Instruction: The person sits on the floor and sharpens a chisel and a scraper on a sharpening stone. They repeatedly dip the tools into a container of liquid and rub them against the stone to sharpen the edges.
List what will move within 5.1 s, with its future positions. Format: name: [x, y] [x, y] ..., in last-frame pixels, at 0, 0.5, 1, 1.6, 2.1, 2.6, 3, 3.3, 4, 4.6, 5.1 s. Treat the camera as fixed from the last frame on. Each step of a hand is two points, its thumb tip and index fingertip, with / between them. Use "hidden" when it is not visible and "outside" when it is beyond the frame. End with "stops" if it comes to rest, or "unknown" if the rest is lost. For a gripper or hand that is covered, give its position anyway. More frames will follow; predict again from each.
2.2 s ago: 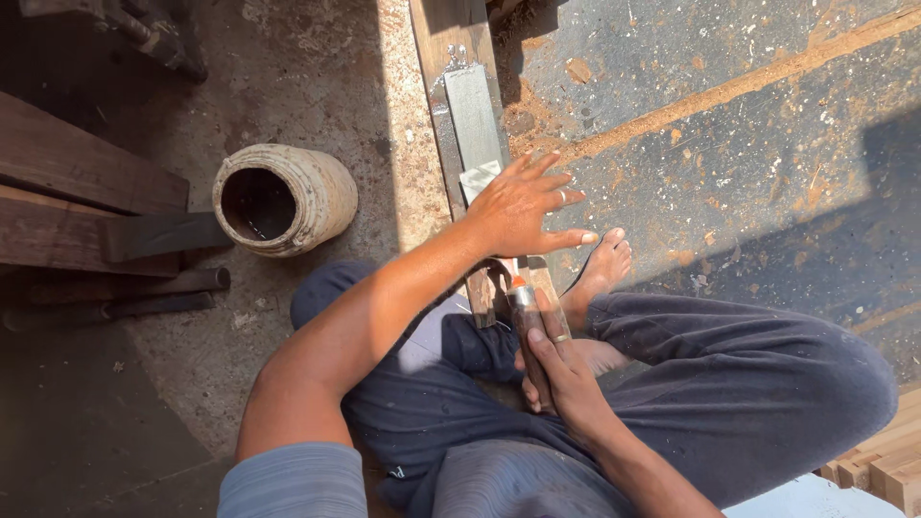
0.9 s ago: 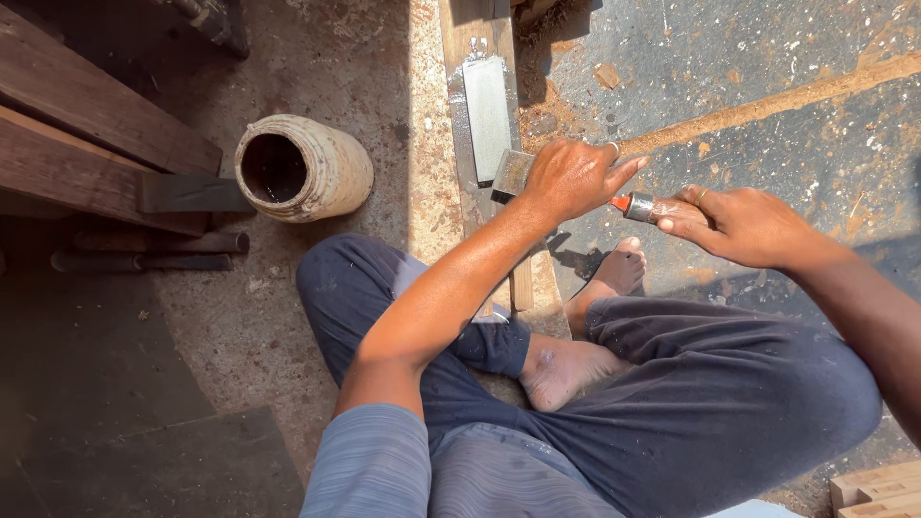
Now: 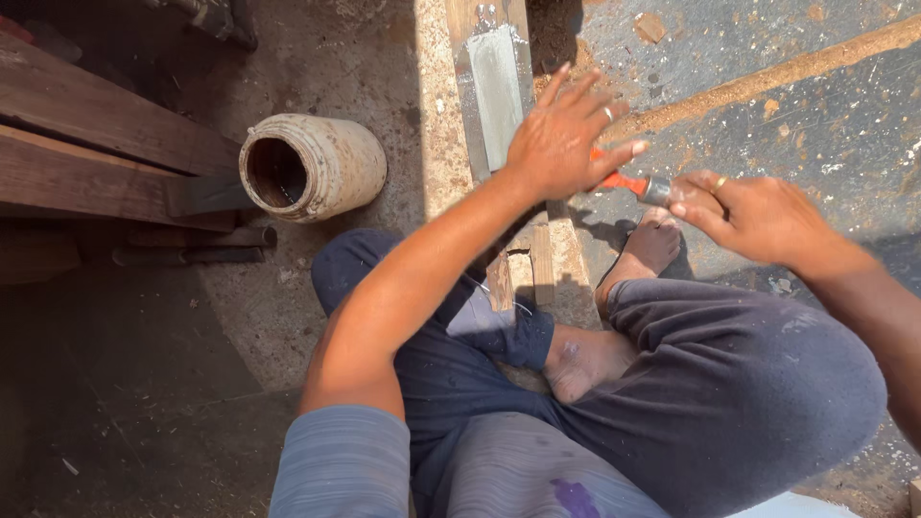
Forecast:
wide chisel with orange neck: [616, 180] [586, 119] [572, 68] [573, 124] [742, 262] [729, 427] [726, 370] [644, 386] [657, 382] [789, 399] [772, 459]
left hand: [655, 145]/[632, 96] [617, 76]/[605, 21] [600, 25]/outside [592, 106]/[597, 32] [626, 224]/[643, 178] [672, 318]/[693, 244] [696, 402]/[713, 296] [698, 394]/[712, 277] [674, 377]/[671, 260] [659, 368]/[657, 256] [673, 391]/[684, 298]
right hand: [670, 210]/[678, 173] [645, 162]/[639, 118] [628, 124]/[626, 76] [629, 166]/[624, 118] [730, 420]/[727, 417] [711, 515]/[723, 500] [685, 431]/[747, 413] [632, 432]/[669, 403] [678, 413]/[727, 405] [781, 469]/[813, 464] [838, 512]/outside

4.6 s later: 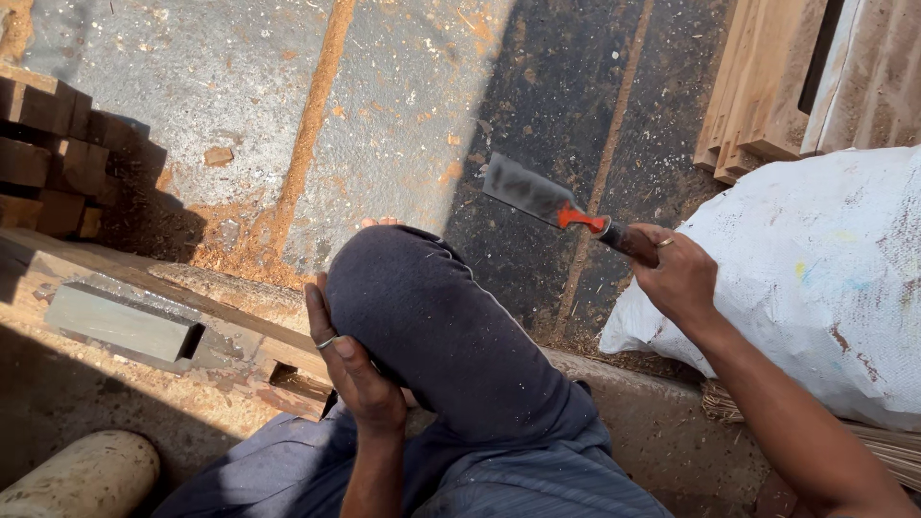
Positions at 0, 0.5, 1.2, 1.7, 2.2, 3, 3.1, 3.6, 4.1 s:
wide chisel with orange neck: [574, 217] [580, 267] [606, 296] [561, 328] [560, 337] [553, 315] [600, 266] [461, 150] [442, 207]
left hand: [339, 344]/[312, 287] [370, 342]/[355, 284] [480, 366]/[385, 286] [453, 324]/[448, 311] [407, 336]/[412, 341] [424, 338]/[392, 317] [378, 363]/[324, 331] [262, 481]/[237, 481] [260, 508]/outside
right hand: [632, 252]/[632, 228] [636, 243]/[639, 231] [605, 306]/[614, 280] [599, 412]/[588, 395] [605, 395]/[582, 380] [618, 376]/[590, 373] [616, 359]/[583, 361] [477, 208]/[486, 182] [432, 233]/[434, 204]

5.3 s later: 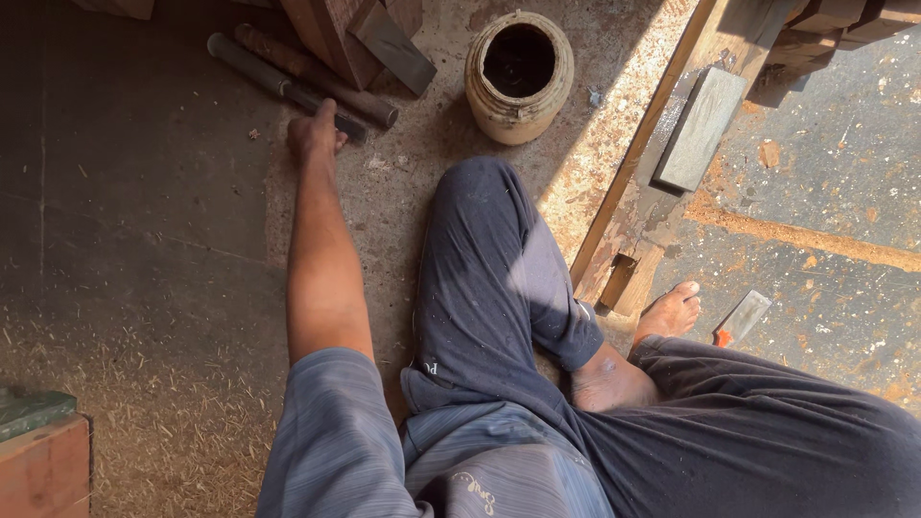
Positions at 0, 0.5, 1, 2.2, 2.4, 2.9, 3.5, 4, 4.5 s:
long narrow chisel with grey handle: [288, 89] [338, 133] [882, 415] [796, 423] outside outside outside outside outside
grey rectangular sharpening stone: [699, 129] [699, 129] [699, 129] [699, 129] [699, 129] [666, 155] [671, 173] [666, 149] [651, 144]
left hand: [331, 102]/[333, 121] [356, 146]/[364, 157] [683, 432]/[671, 410] [743, 310]/[761, 227] [723, 155]/[706, 111] [702, 131]/[680, 64] [652, 205]/[638, 148] [657, 201]/[629, 151] [646, 173]/[616, 157]
right hand: [588, 269]/[618, 241] [586, 299]/[613, 260] [747, 347]/[837, 328] [671, 415]/[679, 407] [757, 397]/[754, 386] [819, 394]/[804, 384] [818, 407]/[799, 403] [805, 409]/[786, 403] [833, 420]/[815, 401]

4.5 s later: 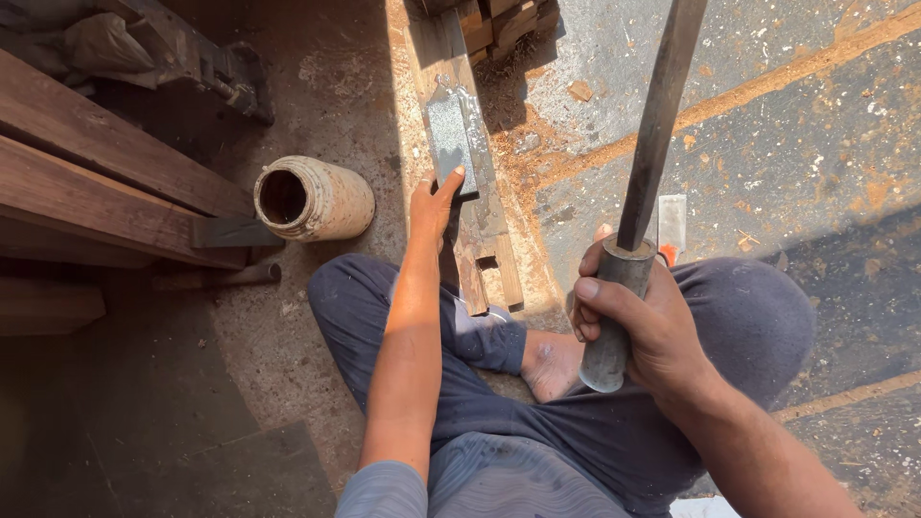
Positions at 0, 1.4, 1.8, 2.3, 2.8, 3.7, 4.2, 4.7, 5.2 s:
long narrow chisel with grey handle: [632, 233] [677, 202] [676, 201] [674, 201] [672, 204] [627, 223] [596, 194] [548, 215] [545, 228]
grey rectangular sharpening stone: [452, 147] [483, 130] [486, 129] [485, 128] [459, 144] [495, 142] stops
cream plastic jar: [314, 200] [314, 200] [314, 200] [314, 200] [314, 200] [314, 200] [352, 188] [387, 177] [397, 171]
notched wooden beam: [468, 158] [486, 156] [487, 155] [485, 154] [502, 168] stops
left hand: [459, 170]/[446, 170] [498, 158]/[450, 157] [506, 157]/[452, 152] [504, 156]/[451, 152] [465, 168]/[439, 167] [441, 187]/[403, 165] unknown
right hand: [586, 283]/[584, 274] [628, 242]/[624, 247] [627, 240]/[620, 243] [623, 243]/[616, 243] [621, 242]/[617, 242] [604, 256]/[605, 241] [598, 266]/[604, 245] [562, 268]/[578, 247] [566, 274]/[591, 257]

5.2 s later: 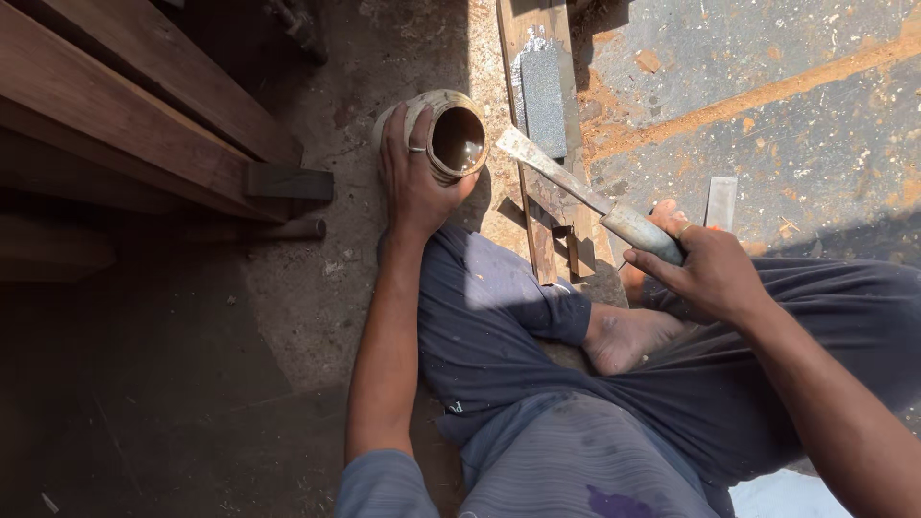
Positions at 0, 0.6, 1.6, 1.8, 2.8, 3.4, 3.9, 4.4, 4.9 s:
long narrow chisel with grey handle: [602, 207] [510, 175] [547, 195] [586, 198] [603, 216] [567, 233] [566, 225] [564, 154] [560, 152]
cream plastic jar: [435, 138] [436, 153] [417, 135] [404, 126] [371, 139] stops
left hand: [471, 174]/[426, 113] [486, 187]/[448, 127] [462, 161]/[402, 107] [440, 155]/[368, 101] [408, 238]/[384, 222] [623, 195]/[623, 170] [627, 195]/[603, 177] [635, 126]/[609, 115] [628, 118]/[606, 109]
right hand: [630, 259]/[650, 239] [533, 203]/[553, 178] [582, 234]/[594, 199] [615, 241]/[635, 206] [615, 262]/[634, 235] [576, 284]/[590, 249] [586, 271]/[589, 248] [581, 196]/[586, 173] [578, 197]/[584, 176]

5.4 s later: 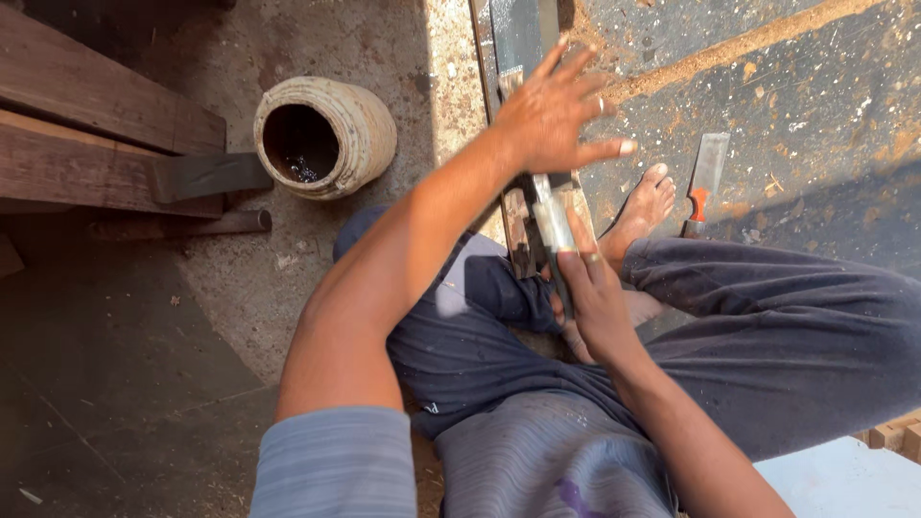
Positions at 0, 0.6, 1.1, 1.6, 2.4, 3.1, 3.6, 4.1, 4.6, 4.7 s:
long narrow chisel with grey handle: [544, 196] [550, 268] [556, 266] [558, 248] [553, 177] [542, 245] [548, 263] [560, 273] [570, 244] [567, 252]
left hand: [626, 163]/[603, 127] [629, 219]/[597, 188] [640, 220]/[599, 193] [642, 194]/[601, 171] [641, 130]/[601, 102] [619, 200]/[598, 162] [622, 218]/[594, 185] [641, 230]/[594, 213] [652, 190]/[598, 179] [651, 200]/[597, 189]
right hand: [564, 265]/[571, 223] [566, 308]/[567, 275] [571, 305]/[572, 271] [574, 289]/[578, 248] [578, 233]/[583, 195] [557, 293]/[566, 252] [564, 307]/[570, 267] [576, 316]/[585, 273] [583, 282]/[589, 240] [583, 294]/[589, 253]

